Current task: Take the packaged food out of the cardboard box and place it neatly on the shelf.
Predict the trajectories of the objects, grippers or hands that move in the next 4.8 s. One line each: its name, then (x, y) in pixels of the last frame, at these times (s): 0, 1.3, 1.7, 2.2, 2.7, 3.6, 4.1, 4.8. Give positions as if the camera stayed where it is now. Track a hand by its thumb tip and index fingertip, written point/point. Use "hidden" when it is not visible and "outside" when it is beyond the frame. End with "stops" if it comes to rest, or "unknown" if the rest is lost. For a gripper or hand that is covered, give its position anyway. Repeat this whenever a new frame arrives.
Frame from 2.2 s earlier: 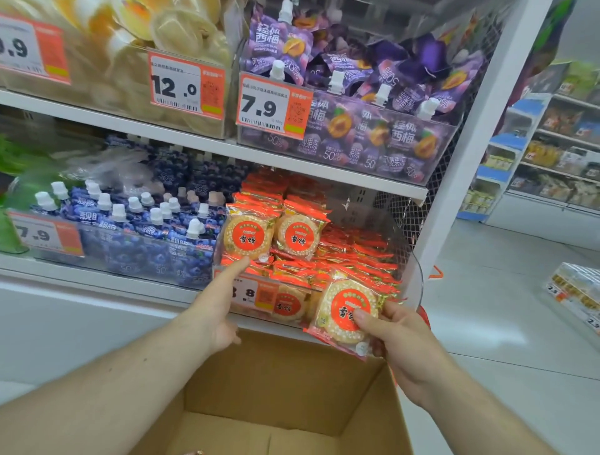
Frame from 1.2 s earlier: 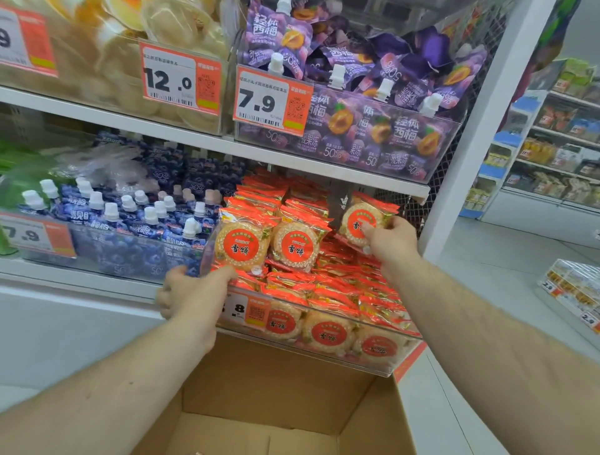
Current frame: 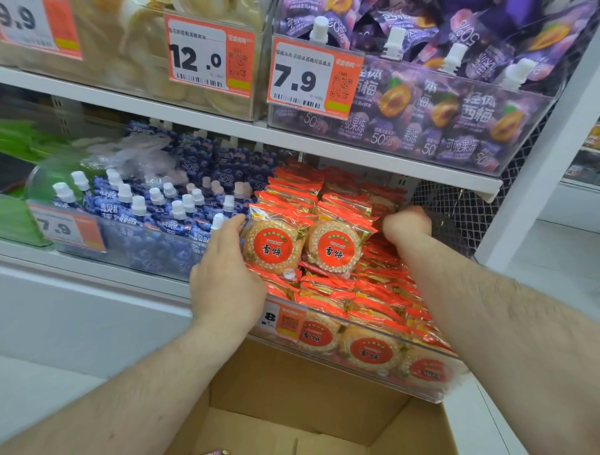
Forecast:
red rice cracker packet: (380, 208) hidden hidden hidden hidden (383, 230) stops
red rice cracker packet: hidden outside outside outside (217, 438) (225, 372) (273, 413) (349, 363)
red rice cracker packet: hidden hidden outside outside outside (331, 448) (302, 425) (342, 395)
left hand: (249, 266)/(243, 214) outside/(243, 431) outside/(229, 430) outside/(220, 444) (200, 444)/(227, 410) (209, 373)/(232, 338) (257, 446)/(288, 377) (322, 393)/(323, 315)
right hand: (395, 220)/(392, 224) outside outside outside outside outside (334, 452)/(336, 447) (338, 413)/(350, 378)

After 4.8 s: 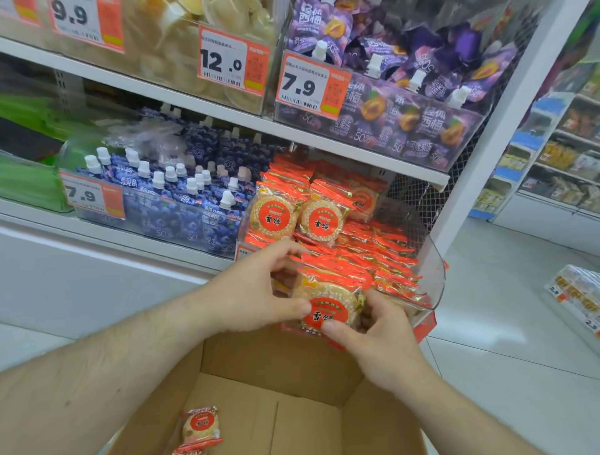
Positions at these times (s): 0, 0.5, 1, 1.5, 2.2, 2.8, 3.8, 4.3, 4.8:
red rice cracker packet: (333, 283) (385, 192) hidden hidden hidden hidden hidden hidden hidden
red rice cracker packet: (326, 310) (378, 207) (367, 201) (364, 204) stops
red rice cracker packet: (202, 425) (202, 425) (202, 425) (202, 425) (202, 425) (202, 425) (209, 398) (201, 379) (216, 341)
red rice cracker packet: outside outside outside outside outside outside outside outside (233, 426)
left hand: (313, 307)/(315, 257) (285, 282)/(300, 242) (275, 279)/(296, 253) (279, 270)/(295, 238) (233, 362)/(241, 349) (220, 357)/(229, 346) (225, 374)/(230, 326) (202, 368)/(226, 341) (214, 336)/(240, 311)
right hand: (322, 326)/(332, 300) (372, 216)/(382, 211) (362, 208)/(375, 215) (360, 218)/(378, 216) (245, 405)/(235, 405) (235, 415)/(231, 419) (218, 378)/(199, 371) outside (257, 426)/(253, 423)

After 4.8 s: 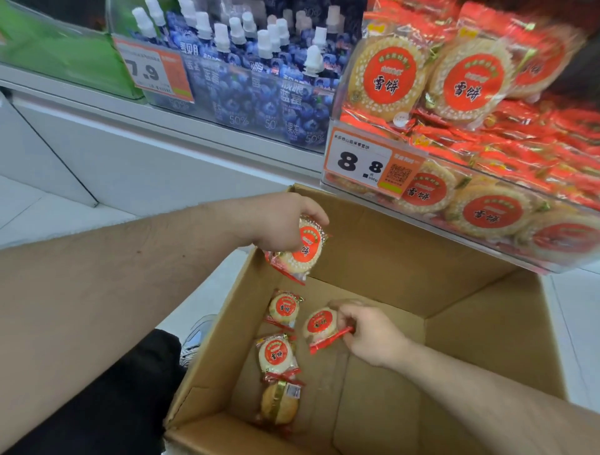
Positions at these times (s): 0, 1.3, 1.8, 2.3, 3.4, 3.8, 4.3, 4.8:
red rice cracker packet: (302, 246) (387, 228) (454, 210) outside hidden hidden hidden hidden
red rice cracker packet: (323, 327) (430, 235) (437, 259) outside (533, 78) stops
red rice cracker packet: (277, 355) (277, 355) (277, 355) (277, 355) (277, 355) (277, 355) (277, 355) (306, 325)
left hand: (302, 243)/(331, 217) (384, 243)/(423, 183) (427, 265)/(497, 129) (421, 187)/(452, 125) (414, 176)/(452, 127) (365, 264)/(385, 256) (312, 283)/(322, 272) (307, 271)/(318, 257)
right hand: (346, 330)/(344, 329) (467, 284)/(477, 281) (446, 272)/(472, 206) outside (550, 84)/outside (455, 182)/(445, 181) (293, 352)/(301, 349) (307, 343)/(314, 339)

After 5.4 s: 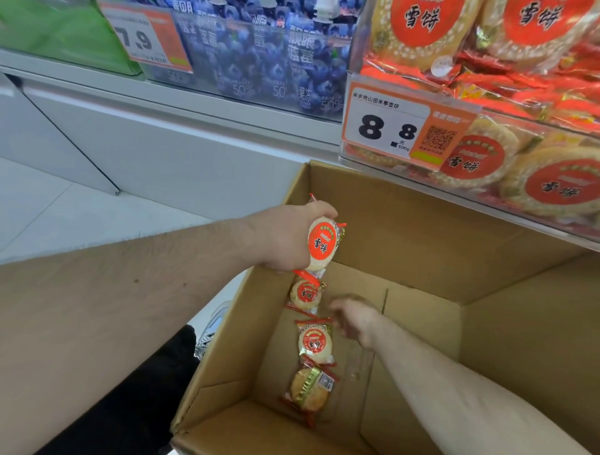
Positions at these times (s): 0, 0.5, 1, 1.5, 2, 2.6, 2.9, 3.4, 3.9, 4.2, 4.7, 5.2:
red rice cracker packet: (322, 242) (335, 235) (359, 254) (561, 334) hidden hidden hidden hidden hidden hidden hidden hidden
red rice cracker packet: (315, 341) (317, 348) (418, 313) (482, 298) (526, 260) outside outside outside outside stops
red rice cracker packet: (310, 388) (310, 388) (310, 388) (310, 388) (310, 388) (310, 388) (310, 388) (310, 388) (310, 388) (310, 388) (304, 383) (357, 281)
left hand: (306, 264)/(337, 208) (307, 267)/(339, 216) (329, 268)/(377, 205) (407, 317)/(515, 188) (491, 295)/(560, 111) (460, 174)/(520, 26) (443, 187)/(515, 53) (448, 190)/(526, 55) (447, 210)/(485, 165) (358, 268)/(378, 236) (330, 287)/(347, 267) (341, 246)/(325, 223)
right hand: (326, 310)/(325, 304) (330, 346)/(333, 328) (423, 315)/(428, 304) (507, 303)/(512, 256) (579, 244)/(595, 174) outside outside outside outside (413, 224)/(404, 206) (318, 398)/(327, 354) (372, 300)/(371, 281)

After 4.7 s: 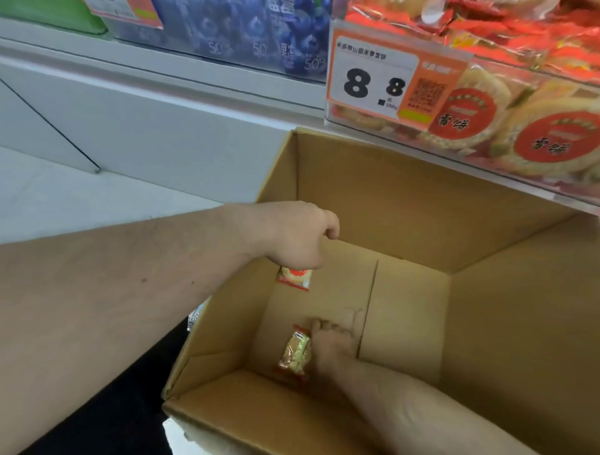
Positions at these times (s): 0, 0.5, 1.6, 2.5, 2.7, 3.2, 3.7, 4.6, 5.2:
clear plastic display bin: (487, 80) (487, 80) (487, 80) (487, 80) (487, 80) (487, 80) (487, 80) (538, 71) (556, 98)
red rice cracker packet: (296, 352) (344, 249) (300, 196) (444, 273) hidden hidden hidden hidden hidden
red rice cracker packet: (296, 275) (296, 275) (295, 284) (425, 223) (453, 210) (580, 156) outside outside outside
left hand: (318, 257)/(335, 237) (328, 215)/(312, 193) (296, 203)/(304, 172) (400, 245)/(440, 185) (438, 226)/(493, 138) (568, 163)/outside (403, 4)/outside outside (373, 5)/outside
right hand: (310, 365)/(318, 325) (360, 269)/(359, 250) (303, 293)/(298, 263) (423, 274)/(431, 195) (471, 262)/(492, 165) (580, 172)/outside outside outside outside

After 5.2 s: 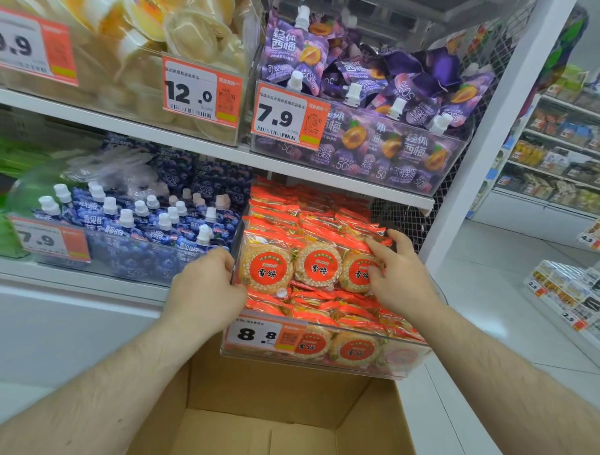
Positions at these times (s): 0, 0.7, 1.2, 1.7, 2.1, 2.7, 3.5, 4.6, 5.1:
left hand: (238, 281)/(234, 273) (275, 255)/(242, 212) (275, 255)/(235, 208) (274, 255)/(241, 201) (284, 255)/(265, 207) (316, 252)/(311, 216) (361, 269)/(352, 212) (363, 260)/(360, 220) (361, 261)/(361, 233)
right hand: (370, 265)/(367, 235) (258, 271)/(261, 216) (244, 202)/(267, 190) (293, 214)/(296, 193) (329, 275)/(323, 253) (309, 224)/(315, 222) (366, 276)/(356, 228) (393, 288)/(386, 259) (383, 283)/(374, 282)

